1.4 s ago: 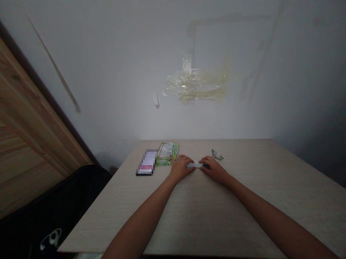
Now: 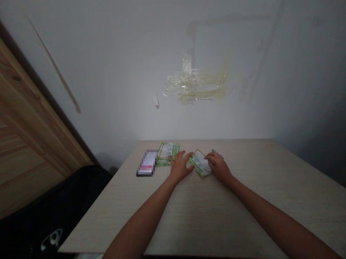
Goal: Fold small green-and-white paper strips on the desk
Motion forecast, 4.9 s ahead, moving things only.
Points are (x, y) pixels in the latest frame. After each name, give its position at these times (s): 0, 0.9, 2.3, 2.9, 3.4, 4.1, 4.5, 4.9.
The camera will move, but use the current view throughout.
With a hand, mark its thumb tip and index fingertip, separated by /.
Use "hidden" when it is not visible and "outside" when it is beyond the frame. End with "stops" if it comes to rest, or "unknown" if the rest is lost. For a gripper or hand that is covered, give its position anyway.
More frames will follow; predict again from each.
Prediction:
left hand: (193, 167)/(192, 153) (191, 165)/(194, 164) (197, 170)/(195, 165) (195, 165)/(195, 159) (192, 165)/(191, 151) (195, 168)/(195, 164) stops
right hand: (209, 161)/(204, 159) (205, 167)/(199, 164) (203, 164)/(199, 163) (204, 164)/(202, 156) (206, 164)/(205, 153) (203, 167)/(200, 165) stops

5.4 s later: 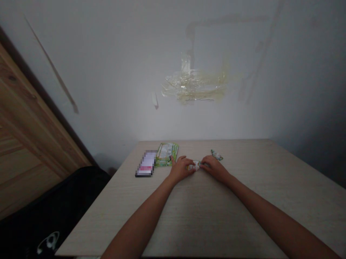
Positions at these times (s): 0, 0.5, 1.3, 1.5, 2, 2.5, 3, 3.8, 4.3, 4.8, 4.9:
right hand: (201, 166)/(201, 166) (199, 164)/(201, 165) (198, 164)/(201, 164) (198, 164)/(201, 164) (199, 163)/(200, 163) (201, 167)/(196, 166) (201, 169)/(195, 168) stops

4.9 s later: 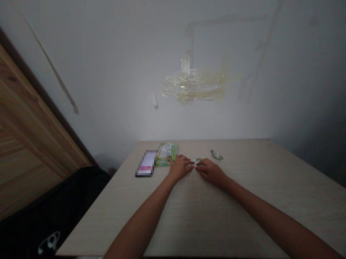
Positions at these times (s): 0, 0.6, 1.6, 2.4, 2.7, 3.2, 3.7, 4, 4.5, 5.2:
right hand: (200, 171)/(195, 170) (204, 165)/(202, 162) (205, 162)/(206, 161) (207, 163)/(205, 161) (206, 164)/(204, 161) (204, 164)/(202, 164) (202, 167)/(200, 168) (202, 168)/(201, 168) (205, 163)/(204, 163) (205, 159)/(205, 159)

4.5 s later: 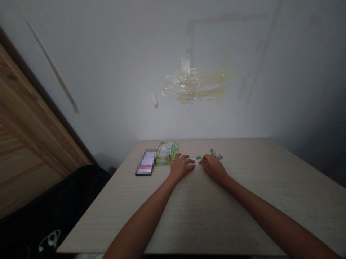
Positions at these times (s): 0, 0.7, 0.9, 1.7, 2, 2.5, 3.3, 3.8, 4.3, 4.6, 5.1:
right hand: (205, 163)/(204, 162) (205, 158)/(205, 158) (206, 159)/(205, 158) (202, 166)/(197, 165) (201, 167)/(197, 165) (198, 166)/(198, 166) (199, 164)/(199, 166) (200, 165)/(199, 165) (200, 165)/(196, 165) stops

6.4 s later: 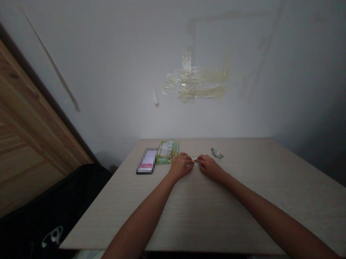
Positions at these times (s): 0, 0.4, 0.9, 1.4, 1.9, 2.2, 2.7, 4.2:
left hand: (193, 165)/(195, 164) (193, 167)/(195, 166) (193, 170)/(195, 166) stops

